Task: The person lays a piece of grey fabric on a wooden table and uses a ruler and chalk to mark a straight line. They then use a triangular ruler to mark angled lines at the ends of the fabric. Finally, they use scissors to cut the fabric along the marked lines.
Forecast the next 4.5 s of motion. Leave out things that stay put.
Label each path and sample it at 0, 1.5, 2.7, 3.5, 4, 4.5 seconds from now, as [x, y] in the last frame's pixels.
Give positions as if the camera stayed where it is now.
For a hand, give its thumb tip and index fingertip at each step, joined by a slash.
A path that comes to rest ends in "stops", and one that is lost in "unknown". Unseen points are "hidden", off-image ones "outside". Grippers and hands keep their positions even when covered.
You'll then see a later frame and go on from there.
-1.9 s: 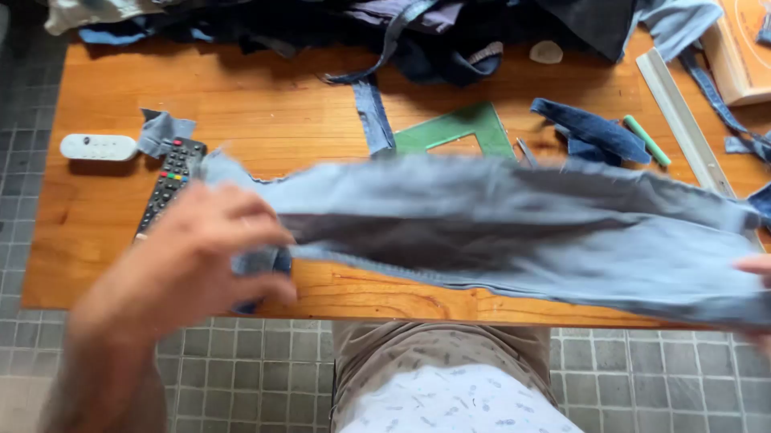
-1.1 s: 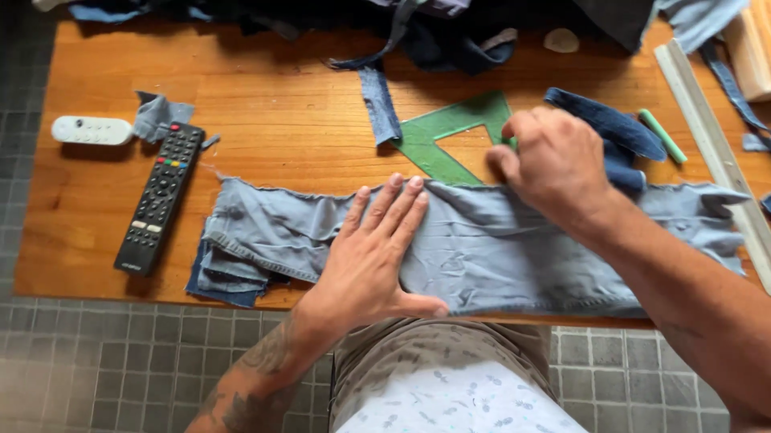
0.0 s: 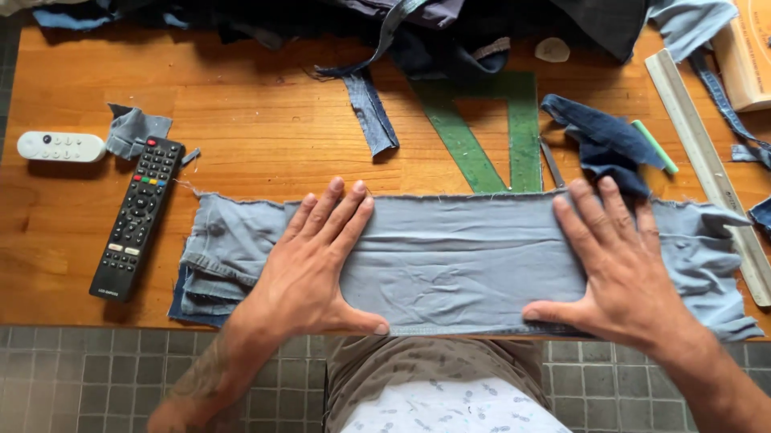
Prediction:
long grey fabric piece: [464, 262] [450, 256] [437, 236] [439, 241] [417, 243] [431, 237]
long white ruler: [711, 174] [711, 174] [711, 174] [711, 174] [711, 174] [721, 54]
left hand: [387, 334]/[369, 198] [273, 269]/[212, 209] [366, 309]/[367, 167] [345, 332]/[363, 163] [495, 236]/[516, 192] [481, 267]/[500, 176]
right hand: [531, 319]/[558, 197] [520, 298]/[546, 194] [517, 291]/[540, 177] [584, 332]/[610, 183] [518, 114]/[522, 76] [715, 138]/[698, 153]

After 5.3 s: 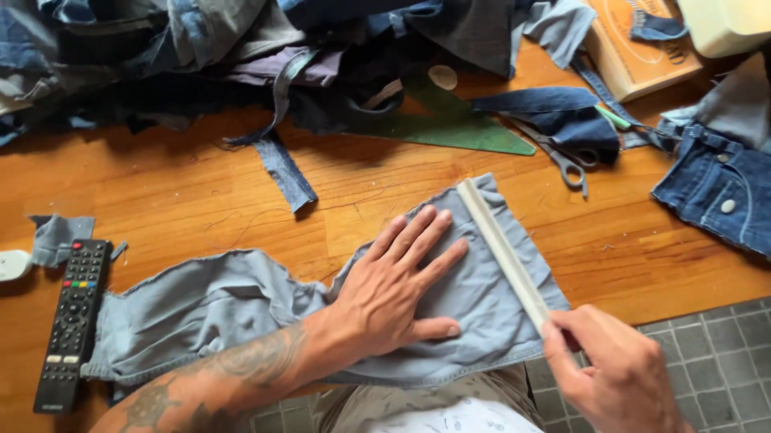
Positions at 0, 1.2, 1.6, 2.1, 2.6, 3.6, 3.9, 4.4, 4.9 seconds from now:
long grey fabric piece: [349, 310] [363, 282] [351, 286] [346, 305] [345, 299] [366, 291] [371, 295] [368, 293] [359, 288]
long white ruler: [524, 283] [548, 236] [530, 241] [518, 282] [490, 260] [574, 224] [577, 234] [568, 248] [550, 275]
left hand: [460, 330]/[466, 242] [417, 211]/[438, 155] [443, 339]/[462, 223] [471, 293]/[461, 224] [460, 275]/[435, 172] [503, 168]/[519, 165] [529, 179]/[546, 158] [522, 194]/[542, 167] [492, 212]/[487, 212]
right hand: [550, 325]/[549, 327] [595, 285]/[603, 273] [563, 283]/[558, 254] [550, 325]/[541, 305] [516, 300]/[507, 280] [543, 266]/[573, 261] [546, 275]/[575, 269] [560, 277]/[571, 253] [568, 302]/[565, 279]

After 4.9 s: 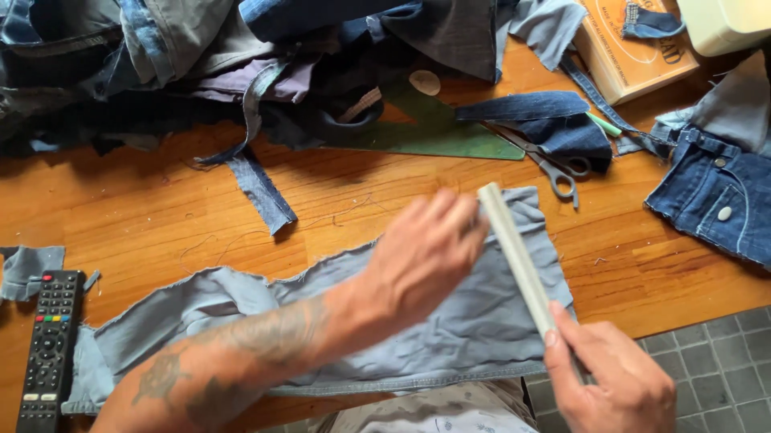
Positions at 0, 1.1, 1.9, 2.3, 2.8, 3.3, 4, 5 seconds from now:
long grey fabric piece: [337, 319] [337, 313] [342, 310] [354, 308] stops
long white ruler: [536, 301] [498, 297] [502, 303] stops
light green chalk stick: [605, 125] [605, 125] [647, 85] [534, 206] [545, 247] [533, 254] [536, 257] [566, 223]
left hand: [476, 236]/[471, 235] [487, 305]/[482, 223] [487, 319]/[483, 225] [523, 331]/[482, 221] [505, 355]/[479, 220] [526, 338]/[499, 230] [514, 343]/[494, 237] [519, 341]/[499, 229]
right hand: [555, 328]/[552, 303] [508, 315]/[504, 290] [638, 110]/[659, 71] [516, 203]/[528, 189] [537, 254]/[526, 237] [523, 262]/[519, 259] [526, 263]/[523, 257] [551, 240]/[540, 221]

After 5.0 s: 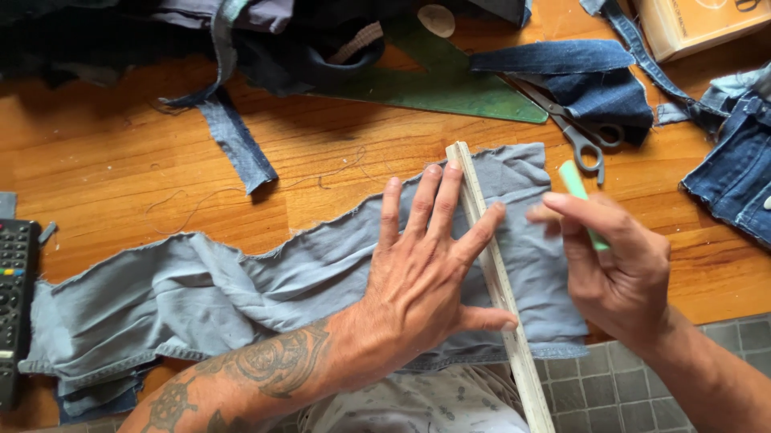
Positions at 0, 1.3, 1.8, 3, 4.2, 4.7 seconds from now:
long grey fabric piece: [331, 289] [316, 262] [315, 264] [320, 260] [320, 255] [315, 263]
long white ruler: [501, 292] [478, 293] [408, 310] [401, 290] stops
light green chalk stick: [583, 204] [500, 270] [421, 263] [431, 265] [429, 266] [447, 246]
left hand: [513, 330]/[503, 206] [419, 286]/[376, 171] [398, 288]/[351, 162] [393, 310]/[388, 190] [393, 312]/[388, 189] [398, 304]/[390, 187]
right hand: [562, 223]/[552, 201] [472, 298]/[483, 276] [401, 286]/[410, 268] [389, 285]/[416, 275] [388, 285]/[415, 277] [452, 261]/[440, 221]

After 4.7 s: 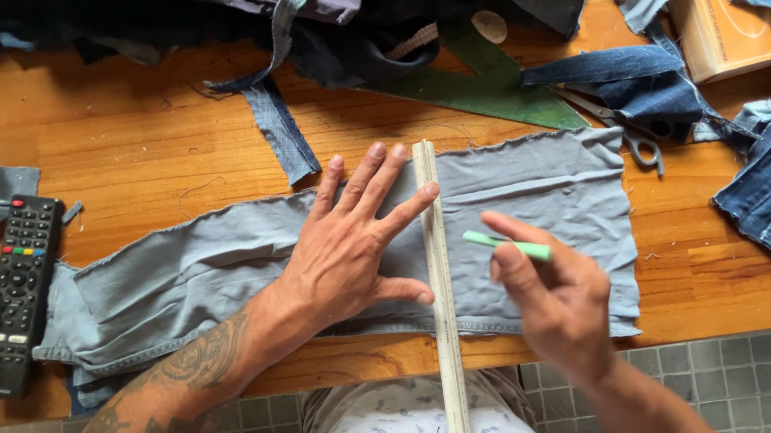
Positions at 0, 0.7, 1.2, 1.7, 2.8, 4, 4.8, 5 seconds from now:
long white ruler: [442, 291] [441, 290] [441, 286] [440, 292] [360, 322] [331, 333] [325, 331] [324, 327]
light green chalk stick: [506, 245] [480, 250] [481, 250] [501, 244] [403, 317] [367, 315] [361, 313] [360, 313]
left hand: [437, 304]/[436, 186] [456, 303]/[437, 182] [457, 303]/[437, 183] [452, 300]/[435, 184] [345, 303]/[273, 186] [327, 314]/[308, 213] [329, 324]/[309, 213] [331, 334]/[308, 211]
right hand: [504, 261]/[487, 222] [471, 252]/[463, 241] [471, 251]/[463, 242] [494, 239]/[485, 239] [373, 342]/[382, 343] [356, 338]/[345, 347] [354, 333]/[336, 343] [352, 333]/[338, 345]

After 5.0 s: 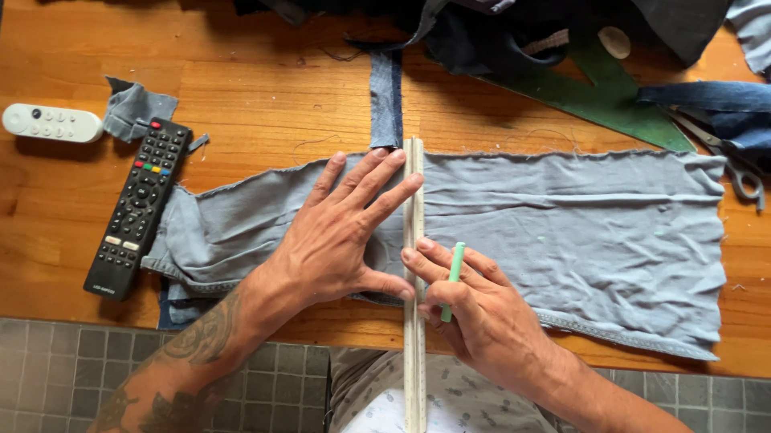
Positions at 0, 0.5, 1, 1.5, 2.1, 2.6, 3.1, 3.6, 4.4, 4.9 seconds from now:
long grey fabric piece: [446, 231] [446, 234] [441, 233] [442, 232] [440, 232] [441, 234] [442, 234] [447, 237] [477, 246] [489, 244]
long white ruler: [414, 289] [414, 287] [409, 281] [407, 278] [405, 279] [406, 278] [408, 282] [411, 288] [456, 309] [456, 309]
light green chalk stick: [453, 281] [493, 273] [455, 228] [451, 234] [458, 228] [453, 234] [456, 234] [504, 214] [590, 217] [613, 215]
left hand: [413, 300]/[419, 178] [421, 308]/[420, 176] [424, 308]/[420, 175] [423, 308]/[418, 174] [415, 298]/[412, 170] [415, 303]/[400, 163] [416, 302]/[401, 163] [418, 296]/[415, 166] [397, 315]/[375, 168] [460, 309]/[453, 180]
right hand: [440, 300]/[430, 306] [485, 311]/[464, 260] [453, 227]/[443, 228] [446, 235]/[441, 234] [455, 226]/[445, 227] [450, 233]/[441, 230] [453, 232]/[444, 231] [505, 216]/[492, 210] [521, 327]/[571, 208] [537, 324]/[594, 205]

